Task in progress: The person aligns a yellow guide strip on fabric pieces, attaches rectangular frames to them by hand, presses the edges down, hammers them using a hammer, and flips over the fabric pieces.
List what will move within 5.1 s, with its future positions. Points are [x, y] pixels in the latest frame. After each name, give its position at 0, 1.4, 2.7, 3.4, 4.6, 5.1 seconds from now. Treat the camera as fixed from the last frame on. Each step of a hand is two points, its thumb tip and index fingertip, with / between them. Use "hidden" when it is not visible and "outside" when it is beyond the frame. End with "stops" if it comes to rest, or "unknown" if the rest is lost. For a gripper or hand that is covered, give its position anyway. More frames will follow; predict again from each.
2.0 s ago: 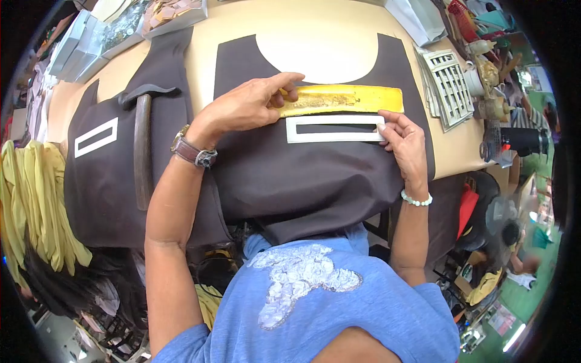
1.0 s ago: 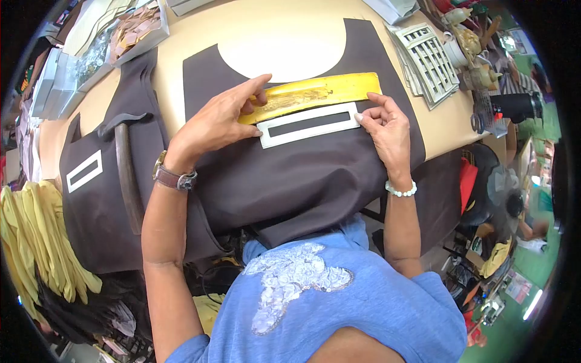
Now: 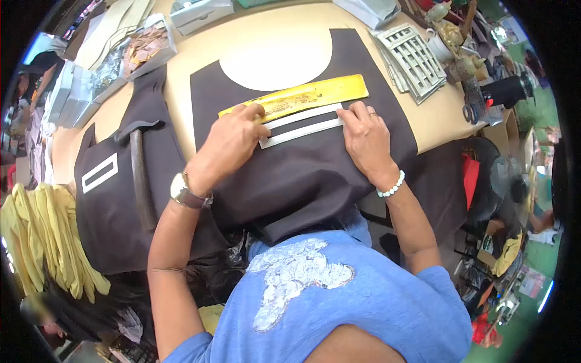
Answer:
yellow guide strip: [296, 97] [296, 97] [260, 48] [276, 21] stops
white rectangular frame: [301, 124] [297, 126] [297, 126] [252, 197] [96, 165] [95, 174]
dark brown fabric piece: [300, 163] [300, 163] [300, 163] [277, 209] [150, 205] [147, 197]
left hand: [254, 139]/[266, 133] [242, 158]/[268, 138] [236, 150]/[205, 132] [212, 261]/[195, 235] [79, 193]/[65, 187] [85, 196]/[78, 195]
right hand: [347, 121]/[343, 113] [310, 136]/[302, 117] [286, 56]/[280, 40] [353, 150]/[347, 121] [145, 140]/[150, 94] [127, 136]/[106, 119]

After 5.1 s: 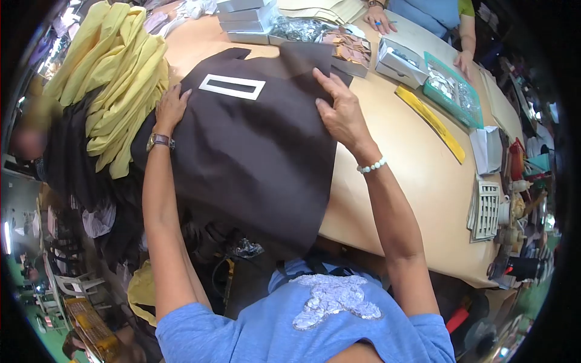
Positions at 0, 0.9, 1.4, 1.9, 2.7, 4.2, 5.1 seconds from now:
hammer: hidden hidden [382, 124] [261, 129] [288, 127] stops
dark brown fabric piece: hidden hidden hidden hidden [444, 318] [501, 230] [440, 223]
left hand: [189, 91]/[181, 83] [261, 99]/[247, 81] [267, 103]/[250, 82] [260, 100]/[251, 83] [242, 95]/[243, 80] [440, 214]/[446, 193] [409, 220]/[423, 182]
right hand: [322, 101]/[317, 70] [325, 109]/[328, 107] [410, 114]/[413, 109] [306, 102]/[307, 95] [424, 261]/[442, 256] [506, 140]/[503, 117] [424, 244]/[446, 237]

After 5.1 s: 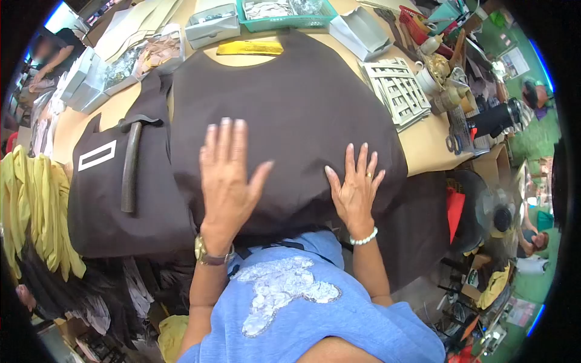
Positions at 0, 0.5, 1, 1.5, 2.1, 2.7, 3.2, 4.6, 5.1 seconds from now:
yellow guide strip: [258, 47] [258, 47] [258, 47] [265, 48] [260, 2] [258, 130] [264, 127] [270, 115] [273, 116]
dark brown fabric piece: [290, 145] [275, 146] [277, 156] stops
left hand: [264, 164]/[238, 121] [293, 205]/[276, 169] [305, 186]/[289, 141] unknown
right hand: [327, 170]/[352, 146] [337, 114]/[355, 94] unknown

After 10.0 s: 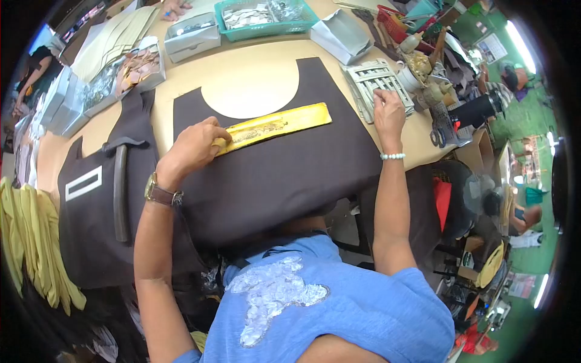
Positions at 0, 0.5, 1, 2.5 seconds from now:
right hand: [377, 95]/[375, 92] [355, 77]/[355, 64] [355, 79]/[359, 67] [356, 81]/[351, 77]

